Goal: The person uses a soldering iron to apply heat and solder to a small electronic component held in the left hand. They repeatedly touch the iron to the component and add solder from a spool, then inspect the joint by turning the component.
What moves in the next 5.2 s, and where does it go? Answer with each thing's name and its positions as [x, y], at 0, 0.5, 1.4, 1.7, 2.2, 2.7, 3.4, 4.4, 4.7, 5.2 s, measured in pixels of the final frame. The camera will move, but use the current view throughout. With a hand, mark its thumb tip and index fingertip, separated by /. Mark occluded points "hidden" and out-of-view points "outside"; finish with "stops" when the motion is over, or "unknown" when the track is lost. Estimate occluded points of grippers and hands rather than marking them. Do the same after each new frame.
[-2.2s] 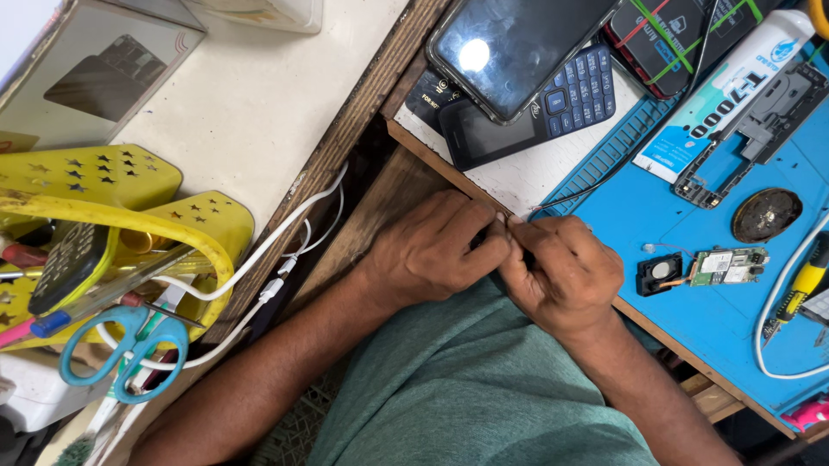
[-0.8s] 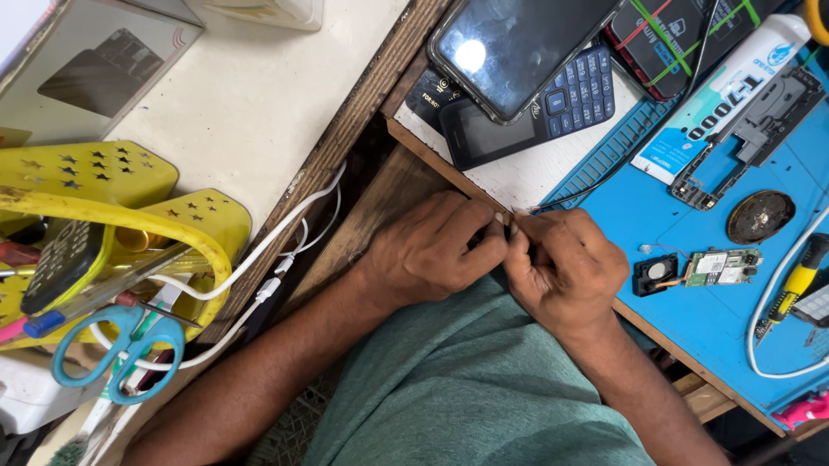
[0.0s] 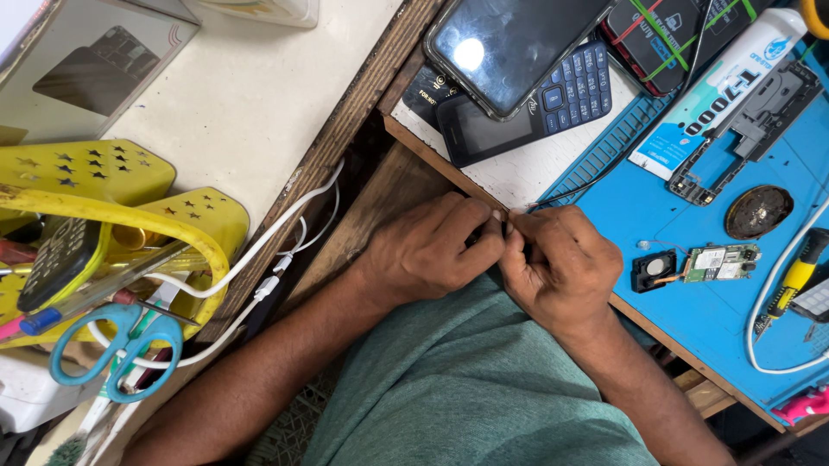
thin black wire: [636, 142] [639, 140] [649, 144] [653, 141] [649, 139] [645, 142] [640, 140] [633, 143] stops
small black component: [475, 236] [475, 233] [468, 214] [462, 219] stops
left hand: [496, 222]/[484, 226] [493, 225]/[487, 223] [496, 219]/[495, 199] [491, 220]/[492, 213] [487, 212]/[488, 217] stops
right hand: [511, 219]/[516, 224] [512, 218]/[517, 222] [533, 217]/[538, 212] [530, 217]/[536, 214] [517, 223]/[523, 218] [506, 225]/[511, 216] [510, 218]/[516, 214] stops

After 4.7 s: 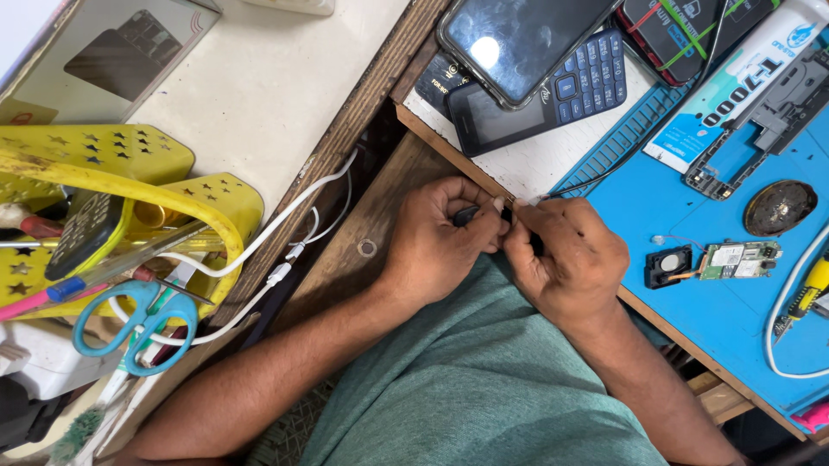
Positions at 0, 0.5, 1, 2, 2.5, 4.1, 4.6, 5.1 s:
thin black wire: [648, 135] [646, 134] [649, 137] [645, 135] [670, 126] outside stops
small black component: [466, 215] [465, 214] [466, 215] [466, 216] [471, 212] hidden hidden [526, 211]
left hand: [497, 210]/[496, 216] [496, 207]/[495, 215] [499, 208]/[497, 216] [496, 209]/[496, 217] [502, 210]/[505, 205] [666, 272]/[671, 256] [583, 245]/[592, 218] [568, 259]/[577, 234]
right hand: [516, 212]/[520, 211] [517, 211]/[524, 210] [517, 212]/[522, 210] [520, 215]/[526, 212] [569, 202]/[574, 190] outside outside unknown

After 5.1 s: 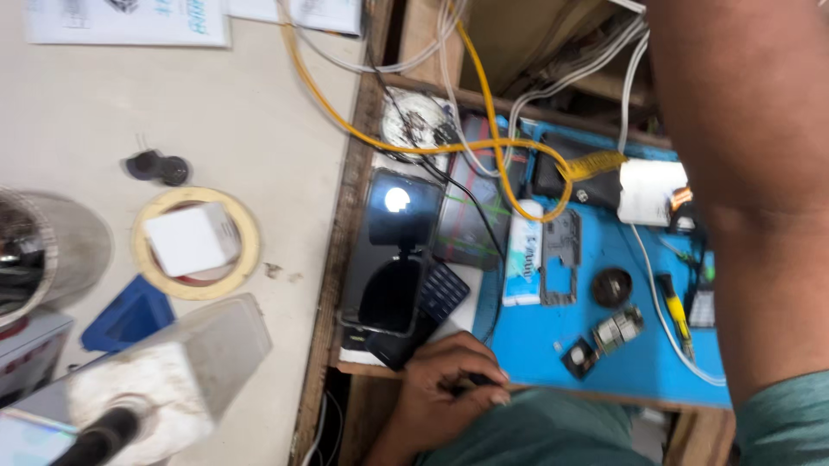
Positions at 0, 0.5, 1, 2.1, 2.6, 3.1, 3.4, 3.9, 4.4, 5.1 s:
yellow soldering iron: hidden hidden [789, 303] [694, 250] [685, 268] [665, 290] [731, 294] [714, 249] [725, 253] [741, 260]
small solder spool: [158, 167] [158, 167] [158, 167] hidden [29, 150] [446, 246] [528, 265] [598, 271] [591, 278] [557, 265]
small black component: [469, 381] [519, 371] hidden hidden hidden hidden hidden hidden hidden hidden
left hand: [506, 389]/[500, 372] [539, 386]/[532, 367] outside/[638, 423] [161, 288]/[129, 287] [64, 151]/outside [498, 285]/[477, 252] [581, 280]/[561, 274] [643, 315]/[620, 277] [644, 317]/[640, 284] [614, 294]/[600, 264]

